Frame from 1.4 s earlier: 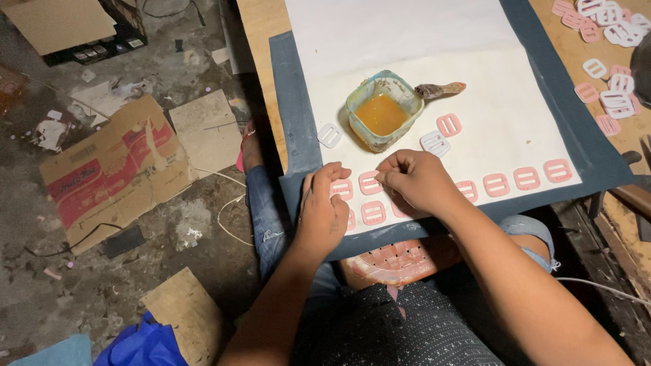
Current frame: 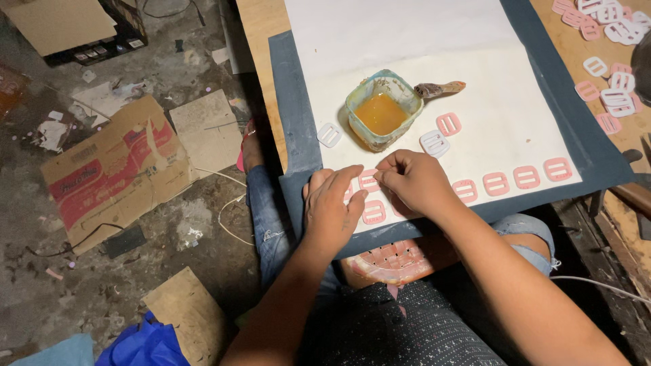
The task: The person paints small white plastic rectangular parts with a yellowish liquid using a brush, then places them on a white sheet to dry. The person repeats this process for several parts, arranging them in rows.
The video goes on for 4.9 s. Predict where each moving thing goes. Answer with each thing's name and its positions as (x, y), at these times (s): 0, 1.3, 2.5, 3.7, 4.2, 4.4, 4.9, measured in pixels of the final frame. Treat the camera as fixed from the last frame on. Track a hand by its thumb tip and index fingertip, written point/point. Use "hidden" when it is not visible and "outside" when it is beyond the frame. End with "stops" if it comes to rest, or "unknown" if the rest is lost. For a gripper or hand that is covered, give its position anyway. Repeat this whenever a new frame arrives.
pink and white plastic buckle: (435, 144) (409, 176) (409, 174) (397, 174) stops
pink and white plastic buckle: (434, 142) hidden (364, 180) (352, 174) stops
left hand: (364, 194)/(360, 169) (388, 201)/(378, 169) (365, 192)/(364, 171) (351, 187)/(346, 168) stops
right hand: (380, 175)/(383, 175) (422, 176)/(424, 170) (423, 168)/(421, 167) (407, 163)/(408, 164) stops

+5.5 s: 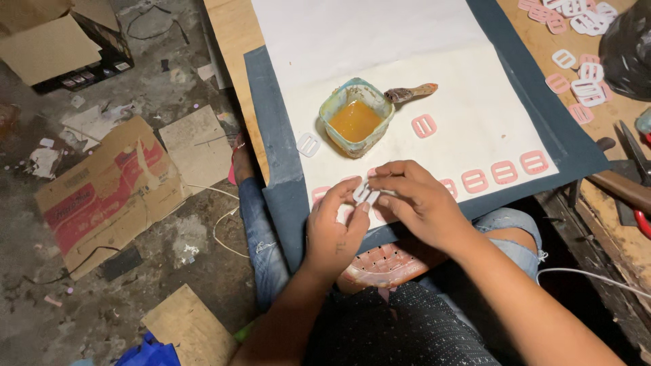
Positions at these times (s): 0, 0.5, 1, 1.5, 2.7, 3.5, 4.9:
pink and white plastic buckle: (365, 193) (417, 170) (415, 169) (403, 189) (409, 168) stops
pink plastic buckle: (423, 126) (423, 126) (423, 126) (423, 126) (423, 126) (423, 126) (443, 158)
left hand: (364, 207)/(355, 181) (384, 211)/(387, 188) (383, 215)/(383, 191) (394, 207)/(387, 183) (379, 201)/(375, 170) (379, 201)/(375, 168) (402, 203)/(403, 174)
right hand: (386, 202)/(375, 188) (428, 166)/(431, 159) (423, 162)/(419, 162) (408, 182)/(404, 175) (417, 166)/(426, 166) (415, 167)/(425, 166) (452, 157)/(451, 157)

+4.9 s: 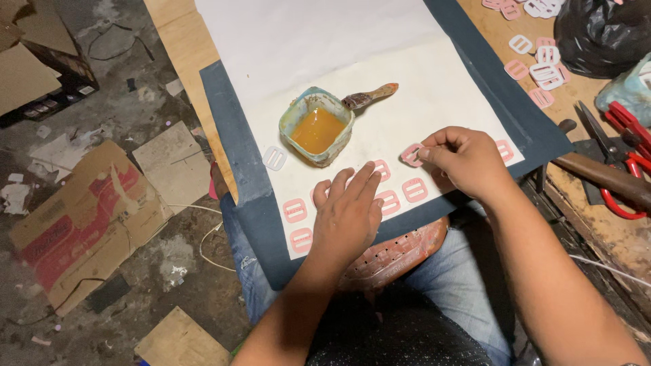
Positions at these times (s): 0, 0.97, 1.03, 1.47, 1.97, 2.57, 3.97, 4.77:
pink and white plastic buckle: (275, 158) (275, 158) (275, 158) (275, 158) (275, 158) (275, 158) (426, 149) (428, 149)
left hand: (378, 205)/(376, 175) (377, 206)/(375, 176) (377, 206)/(375, 176) (377, 206)/(374, 176) (377, 206)/(375, 176) (324, 191)/(323, 172) (351, 200)/(347, 187) (350, 202)/(346, 187)
right hand: (422, 153)/(423, 153) (414, 158)/(419, 159) (413, 158)/(419, 159) (414, 159)/(418, 159) (413, 158)/(419, 159) (412, 169)/(403, 158) (441, 148)/(448, 138) (441, 148)/(451, 141)

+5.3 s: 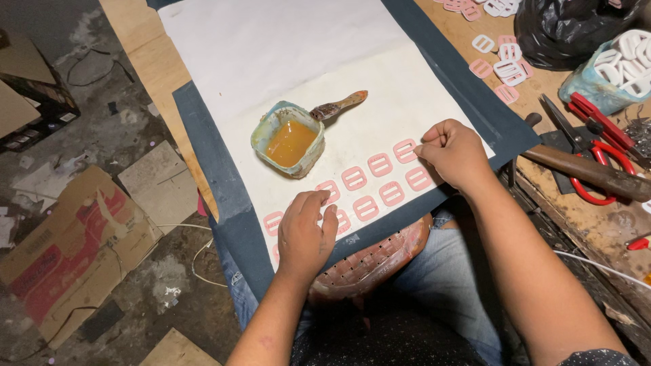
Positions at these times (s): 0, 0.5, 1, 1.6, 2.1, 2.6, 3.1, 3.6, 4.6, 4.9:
orange-handled brush: (340, 106) (340, 106) (340, 106) (340, 106) (340, 106) (340, 106) (340, 106) (340, 106) (350, 93) (340, 83)
small stack of white plastic buckles: (510, 53) (510, 53) (510, 53) (510, 53) (505, 49) (499, 46) (492, 43) (372, 120) (388, 118) (388, 118)
white plastic buckle: hidden hidden hidden hidden hidden hidden (481, 84) (369, 153) (303, 195) (305, 194)
left hand: (333, 209)/(327, 195) (333, 210)/(329, 194) (333, 212)/(332, 200) (331, 212)/(330, 201) (331, 213)/(331, 202) (331, 213)/(329, 203) (333, 211)/(331, 201) (331, 209)/(327, 193) (294, 201)/(293, 186) (297, 203)/(293, 188)
right hand: (419, 150)/(427, 141) (416, 151)/(412, 145) (423, 137)/(427, 123) (487, 80)/(519, 55) (486, 56)/(507, 30) (484, 83)/(490, 51) (469, 68)/(480, 40) (374, 126)/(368, 115) (348, 91)/(338, 105) (326, 105)/(324, 100)

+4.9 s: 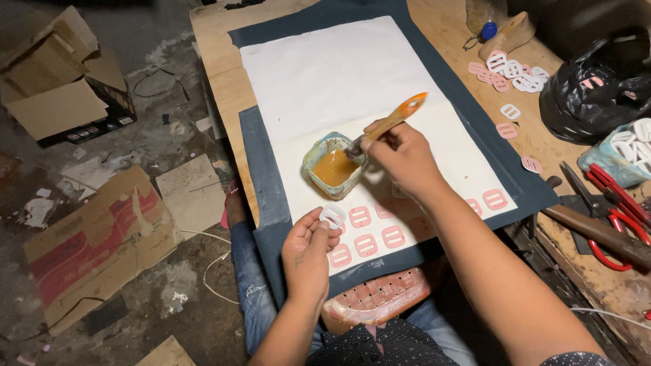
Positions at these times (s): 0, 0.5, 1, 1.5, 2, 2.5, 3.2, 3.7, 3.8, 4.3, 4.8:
orange-handled brush: (387, 124) (359, 127) (390, 182) (374, 218) (380, 218) (425, 171) (407, 183) (404, 187) (402, 191) (397, 208) (398, 215)
white plastic buckle: (332, 219) (329, 217) (337, 209) (338, 207) (333, 212) (316, 208) stops
white plastic buckle: hidden hidden hidden (402, 186) (402, 186) (402, 186) (389, 198) (359, 220) stops
left hand: (325, 224)/(323, 211) (322, 229)/(317, 217) (331, 221)/(329, 214) (328, 222)/(330, 212) (324, 220)/(324, 215) (307, 214)/(305, 209) (338, 225)/(338, 215) (351, 228)/(349, 217) (350, 228)/(348, 218) (352, 230)/(351, 221) (346, 228)/(348, 222)
right hand: (368, 142)/(366, 138) (352, 145)/(356, 134) (373, 195)/(373, 190) (365, 228)/(362, 213) (370, 229)/(369, 219) (417, 181)/(417, 179) (406, 196)/(408, 190) (394, 200)/(393, 194) (395, 201)/(391, 194) (388, 216)/(385, 209) (386, 223)/(386, 215)

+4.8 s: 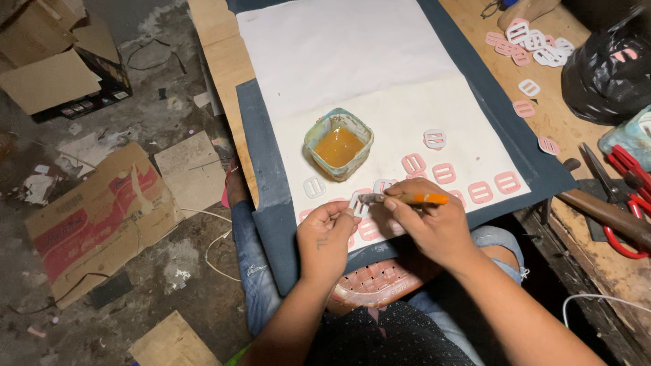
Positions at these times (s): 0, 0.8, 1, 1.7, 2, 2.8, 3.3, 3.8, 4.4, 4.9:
orange-handled brush: (405, 198) (398, 185) (394, 181) (415, 195) (416, 201) (401, 224) (432, 192) (408, 188) (435, 198) (417, 210)
white plastic buckle: (359, 204) (347, 217) (345, 216) (361, 208) (357, 206) (350, 203) (361, 204) (359, 196) stops
white plastic buckle: (384, 187) (384, 187) (384, 187) (384, 187) (384, 187) (384, 187) (384, 187) (392, 194) (362, 209) (365, 212)
left hand: (348, 210)/(350, 204) (336, 222)/(335, 211) (331, 222)/(332, 209) (355, 216)/(357, 210) (350, 216)/(351, 209) (342, 211)/(348, 207) (351, 208)/(352, 203) (346, 203)/(347, 192) (353, 218)/(354, 200) (357, 222)/(356, 204)
right hand: (391, 206)/(392, 198) (400, 198)/(403, 181) (388, 200)/(397, 180) (404, 198)/(395, 191) (403, 204)/(397, 200) (389, 230)/(388, 219) (414, 192)/(416, 186) (397, 202)/(407, 193) (414, 200)/(408, 192) (397, 215)/(396, 206)

